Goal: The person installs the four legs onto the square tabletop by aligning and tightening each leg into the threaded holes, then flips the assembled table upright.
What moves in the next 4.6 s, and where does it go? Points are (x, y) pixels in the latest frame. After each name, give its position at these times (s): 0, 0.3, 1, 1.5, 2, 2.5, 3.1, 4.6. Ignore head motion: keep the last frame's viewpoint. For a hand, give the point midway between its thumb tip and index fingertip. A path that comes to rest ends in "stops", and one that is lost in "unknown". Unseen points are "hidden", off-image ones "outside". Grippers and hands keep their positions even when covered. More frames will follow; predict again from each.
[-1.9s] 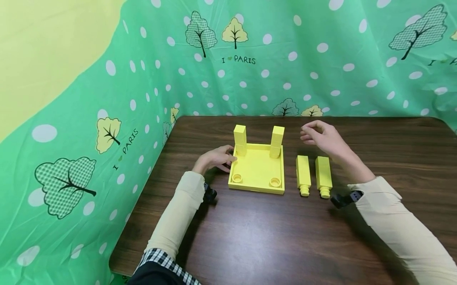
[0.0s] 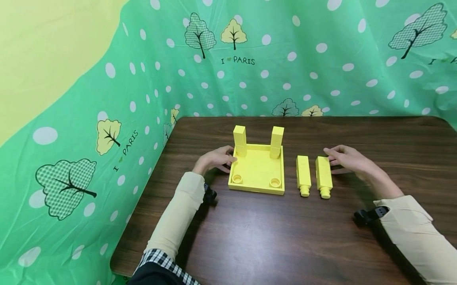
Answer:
yellow square table leg with threaded end: (323, 175) (323, 175) (324, 175) (325, 176) (329, 175) (330, 175) (331, 170) (324, 157)
right hand: (335, 151) (334, 154) (328, 160) (330, 159) (335, 158) (337, 159) (339, 153) (334, 139)

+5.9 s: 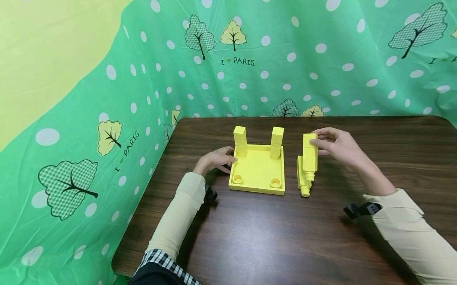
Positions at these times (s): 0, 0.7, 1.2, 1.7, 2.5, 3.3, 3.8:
yellow square table leg with threaded end: (310, 155) (302, 154) (294, 154) (289, 155) (273, 157) (257, 159) (246, 159)
right hand: (319, 136) (311, 136) (303, 136) (296, 136) (281, 140) (264, 142) (254, 143)

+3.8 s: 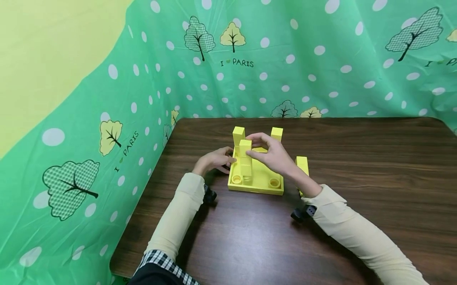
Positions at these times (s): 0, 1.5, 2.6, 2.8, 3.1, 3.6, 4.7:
yellow square table leg with threaded end: (246, 161) (234, 168) stops
right hand: (253, 145) (242, 156) (241, 159) (241, 158) (239, 153) (239, 156) (240, 160)

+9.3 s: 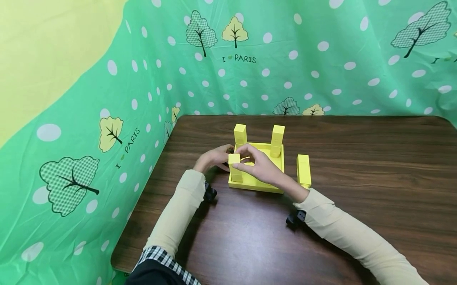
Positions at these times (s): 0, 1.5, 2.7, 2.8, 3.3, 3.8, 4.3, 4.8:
right hand: (241, 161) (240, 158) (239, 157) (238, 157) (238, 158) (238, 158) (241, 155) (273, 136)

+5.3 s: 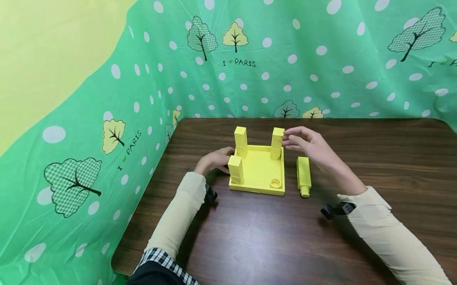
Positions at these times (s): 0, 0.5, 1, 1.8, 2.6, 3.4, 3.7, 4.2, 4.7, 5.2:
yellow square table leg with threaded end: (303, 176) (303, 176) (303, 176) (305, 176) (308, 175) (301, 164) (295, 161) (286, 162) (281, 166) (278, 171)
right hand: (294, 135) (312, 139) (319, 147) (311, 160) (313, 160) (309, 145) (306, 144) (299, 148) (293, 155) (289, 163)

